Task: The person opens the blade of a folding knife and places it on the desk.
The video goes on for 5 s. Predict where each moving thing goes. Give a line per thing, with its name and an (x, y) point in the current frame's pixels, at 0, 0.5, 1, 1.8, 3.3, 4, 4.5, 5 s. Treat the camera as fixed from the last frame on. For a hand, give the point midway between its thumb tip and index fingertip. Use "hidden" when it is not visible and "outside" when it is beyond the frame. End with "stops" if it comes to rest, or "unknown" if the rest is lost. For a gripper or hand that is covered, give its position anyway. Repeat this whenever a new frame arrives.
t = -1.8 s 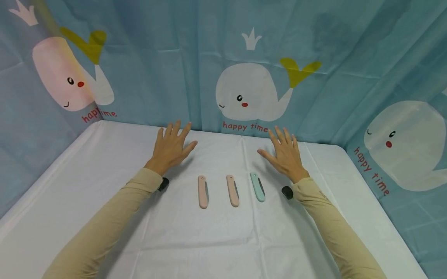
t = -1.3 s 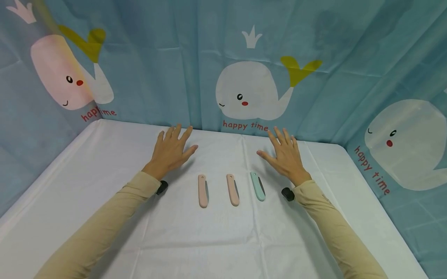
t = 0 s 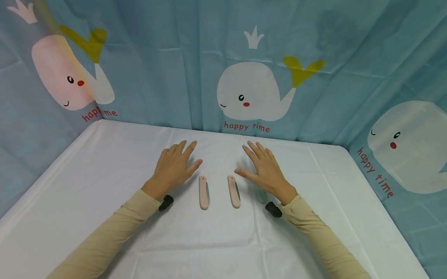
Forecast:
pink folding knife: (204, 192) (204, 192) (204, 192) (204, 192) (202, 187) (202, 181) (202, 177) (204, 176)
left hand: (193, 152) (195, 162) (195, 170) (194, 188) (196, 191) (194, 186) (195, 181) (197, 180)

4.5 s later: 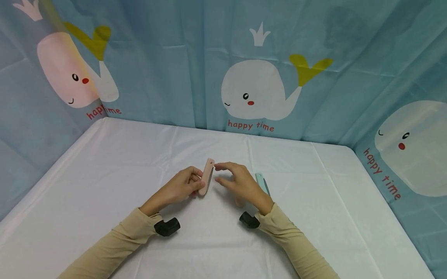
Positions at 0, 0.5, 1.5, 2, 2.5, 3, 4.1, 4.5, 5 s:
right hand: (210, 174) (208, 178) (212, 178) (212, 180) (211, 184) (210, 184) (213, 177) (214, 176) (221, 170)

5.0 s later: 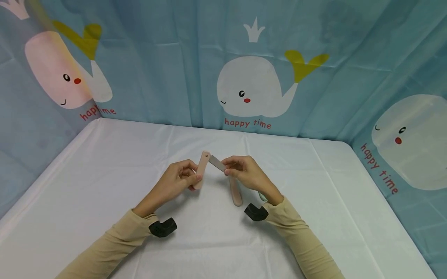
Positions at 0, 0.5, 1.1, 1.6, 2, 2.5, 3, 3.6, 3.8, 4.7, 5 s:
pink folding knife: (202, 167) (205, 168) (206, 168) (210, 172) (213, 179) (213, 179) (212, 180) (213, 180) (213, 180) (205, 168) (200, 160)
left hand: (196, 177) (197, 178) (197, 179) (199, 182) (201, 187) (200, 188) (199, 189) (200, 192) (200, 192) (193, 180) (189, 173)
right hand: (218, 169) (225, 164) (228, 160) (231, 158) (230, 160) (231, 161) (231, 160) (231, 159) (231, 158) (236, 157) (236, 164)

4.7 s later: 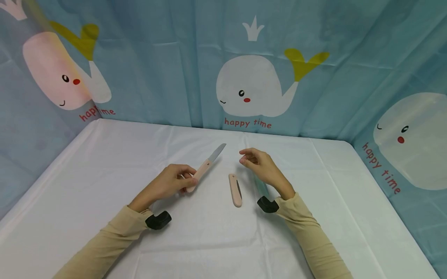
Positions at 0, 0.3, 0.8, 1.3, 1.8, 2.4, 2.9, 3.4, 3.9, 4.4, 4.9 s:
pink folding knife: (204, 168) (200, 161) (197, 155) stops
pink folding knife: (235, 190) (235, 190) (235, 190) (235, 190) (236, 190) (236, 189) (236, 188) (236, 181) (235, 176) (233, 172) (231, 172)
left hand: (192, 180) (189, 173) (187, 166) (187, 163) (185, 163) (184, 162) (191, 163) (202, 171) (213, 181) (220, 183) (221, 183)
right hand: (235, 157) (236, 164) (230, 178) (228, 182) (229, 182) (229, 180) (231, 175) (234, 167) (235, 162) stops

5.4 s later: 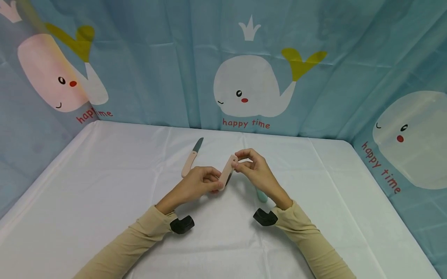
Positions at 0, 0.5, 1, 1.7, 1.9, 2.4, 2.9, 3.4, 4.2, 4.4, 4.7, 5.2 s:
pink folding knife: (227, 172) (224, 170) (223, 168) (223, 169) (222, 168) (221, 167) (220, 166) stops
left hand: (218, 184) (217, 182) (216, 181) (216, 182) (216, 181) (215, 180) (215, 180) (215, 176) (214, 174) stops
right hand: (230, 160) (227, 168) (222, 176) (222, 178) (223, 177) (226, 174) (226, 175) (225, 177) (223, 177) (224, 177) (228, 173) (232, 170)

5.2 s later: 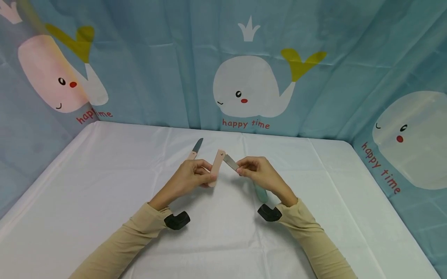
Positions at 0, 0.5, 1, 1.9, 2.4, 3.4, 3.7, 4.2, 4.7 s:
pink folding knife: (217, 165) (218, 166) (219, 170) (225, 180) (225, 181) (224, 179) (222, 176) (217, 167) (216, 161)
left hand: (211, 176) (211, 178) (210, 182) (212, 192) (211, 193) (210, 191) (209, 189) (206, 181) (206, 173)
right hand: (231, 170) (236, 166) (240, 162) (240, 159) (241, 159) (243, 157) (249, 157) (253, 167) (251, 176)

